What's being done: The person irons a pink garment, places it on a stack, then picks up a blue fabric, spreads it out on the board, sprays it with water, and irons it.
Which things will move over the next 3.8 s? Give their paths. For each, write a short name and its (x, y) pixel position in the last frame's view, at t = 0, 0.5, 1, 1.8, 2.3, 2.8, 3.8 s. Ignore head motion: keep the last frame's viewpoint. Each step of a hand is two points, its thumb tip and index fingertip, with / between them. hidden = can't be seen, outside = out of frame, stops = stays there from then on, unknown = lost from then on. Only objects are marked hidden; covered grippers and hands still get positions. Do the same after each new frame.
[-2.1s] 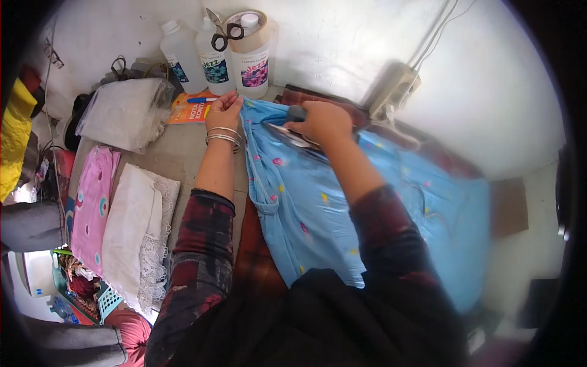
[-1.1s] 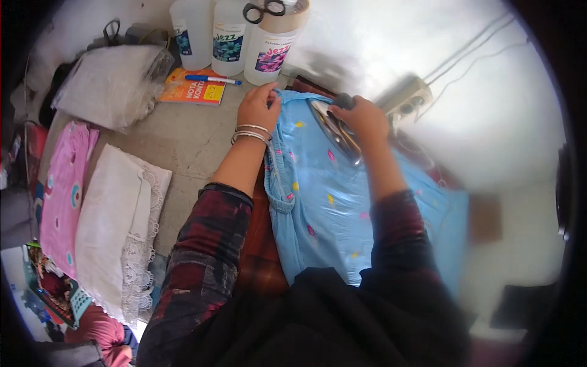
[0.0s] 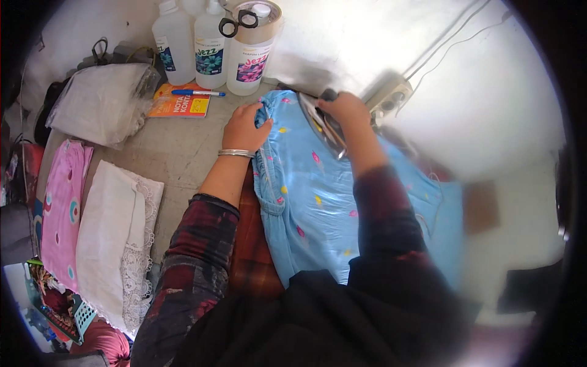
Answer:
grey electric iron: (326, 123) (339, 143) (364, 174) (365, 153) (348, 242) (401, 186) (382, 247)
blue patterned fabric: (348, 191) (353, 196) (352, 204) stops
left hand: (268, 121)/(258, 105) (281, 125)/(279, 110) (291, 149)/(286, 126) unknown
right hand: (319, 107)/(336, 103) (333, 129)/(347, 127) (364, 162)/(383, 162) (363, 139)/(379, 135) (349, 240)/(368, 233) (399, 175)/(412, 175) (381, 247)/(396, 240)

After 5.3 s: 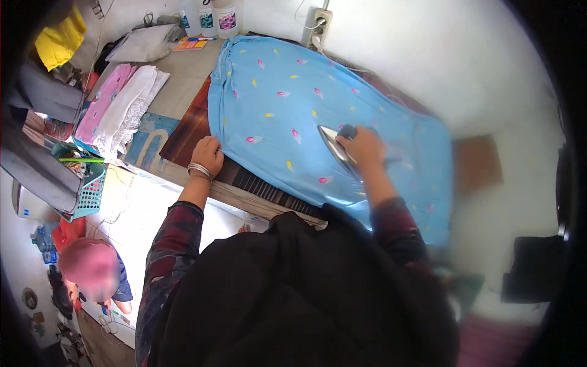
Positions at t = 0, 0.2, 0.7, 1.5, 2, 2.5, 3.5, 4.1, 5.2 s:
grey electric iron: (342, 149) (294, 161) (284, 137) (278, 178) (278, 183) (250, 166) (359, 189) (336, 184) (352, 176)
left hand: (217, 149)/(217, 146) (218, 156)/(218, 153) (223, 158)/(223, 155) (221, 169)/(223, 163) (212, 169)/(213, 166) (198, 159)/(199, 154) (271, 157)/(268, 137) (272, 157)/(268, 136) unknown
right hand: (336, 142)/(351, 139) (289, 159)/(305, 149) (273, 126)/(292, 123) (267, 177)/(288, 170) (269, 189)/(285, 175) (246, 168)/(255, 158) (363, 190)/(376, 182) (335, 185)/(351, 177) (341, 169)/(363, 170)

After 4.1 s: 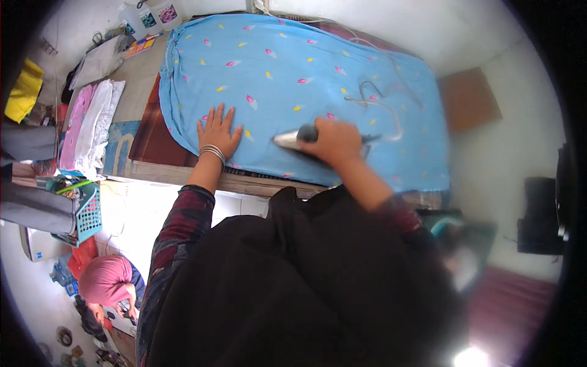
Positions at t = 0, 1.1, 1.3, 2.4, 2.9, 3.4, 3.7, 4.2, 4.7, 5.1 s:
grey electric iron: (309, 141) (326, 130) (323, 139) (332, 170) (373, 122) (377, 117) stops
blue patterned fabric: (303, 99) (303, 99) (303, 99) (303, 99) (303, 99) (313, 106) (319, 103) (330, 106) (322, 109) (318, 106)
right hand: (303, 142)/(321, 131) (308, 124)/(334, 121) (309, 131)/(334, 127) (324, 185)/(345, 168) (383, 126)/(388, 105) (436, 184)/(438, 186) (447, 176)/(447, 176) (460, 189)/(457, 188) (446, 205)/(446, 204) (422, 141)/(426, 126)

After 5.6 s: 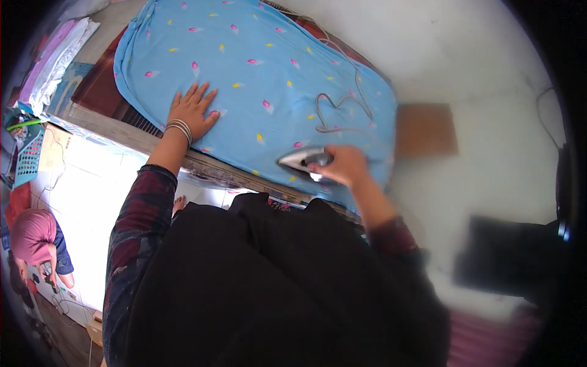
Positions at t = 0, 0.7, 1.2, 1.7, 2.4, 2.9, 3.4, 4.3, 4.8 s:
grey electric iron: (313, 163) (318, 152) (317, 147) (316, 143) (310, 180) (328, 188) (291, 157) (367, 209) (350, 198)
right hand: (312, 168)/(330, 157) (315, 148)/(332, 146) (314, 138)/(330, 137) (314, 133)/(331, 132) (308, 190)/(322, 179) (326, 197)/(337, 186) (285, 161)/(301, 151) (366, 217)/(376, 208) (355, 209)/(364, 199)

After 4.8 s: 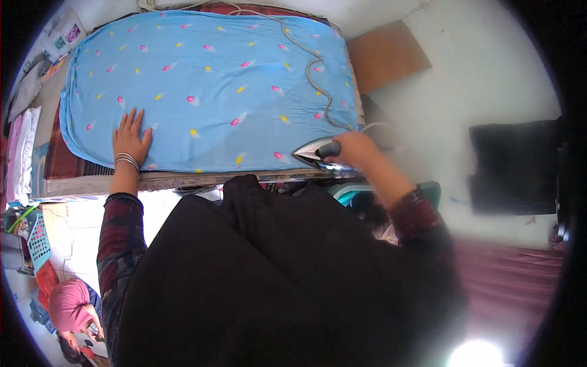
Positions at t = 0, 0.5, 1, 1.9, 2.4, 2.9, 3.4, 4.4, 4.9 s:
grey electric iron: (324, 152) (311, 154) (345, 136) (360, 142) (363, 139) (372, 122) (318, 131) (267, 116) (342, 155)
right hand: (330, 163)/(337, 149) (315, 161)/(321, 146) (341, 131)/(351, 122) (359, 125)/(370, 132) (363, 125)/(375, 126) (369, 117)/(382, 112) (314, 113)/(329, 112) (270, 104)/(283, 100) (356, 134)/(374, 141)

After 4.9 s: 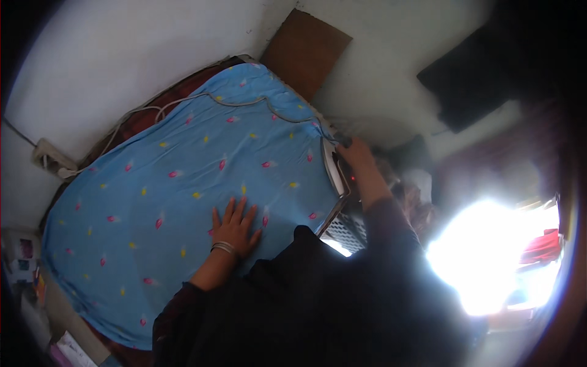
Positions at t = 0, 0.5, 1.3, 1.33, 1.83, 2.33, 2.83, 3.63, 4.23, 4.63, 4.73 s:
grey electric iron: (338, 166) (346, 163) (324, 158) (315, 159) (346, 145) (280, 165) (281, 168) (294, 140) (228, 113) (174, 204) (164, 173)
blue patterned fabric: (183, 197) (183, 197) (183, 197) (183, 197) (183, 197) (187, 197) (188, 199) (184, 215) stops
left hand: (256, 231)/(251, 206) (258, 236)/(253, 210) (258, 236)/(254, 209) (256, 237)/(252, 209) (258, 234)/(262, 216) (261, 244)/(267, 239) (269, 244)/(274, 237) (285, 253)/(292, 241) (288, 253)/(300, 239) (287, 246)/(298, 236) (286, 245)/(296, 235)
right hand: (338, 144)/(351, 136) (341, 141)/(357, 134) (325, 140)/(338, 133) (314, 148)/(328, 139) (342, 130)/(356, 123) (278, 161)/(291, 150) (279, 164)/(289, 151) (282, 129)/(295, 122) (211, 101)/(227, 91) (174, 207)/(178, 187) (155, 172)/(162, 155)

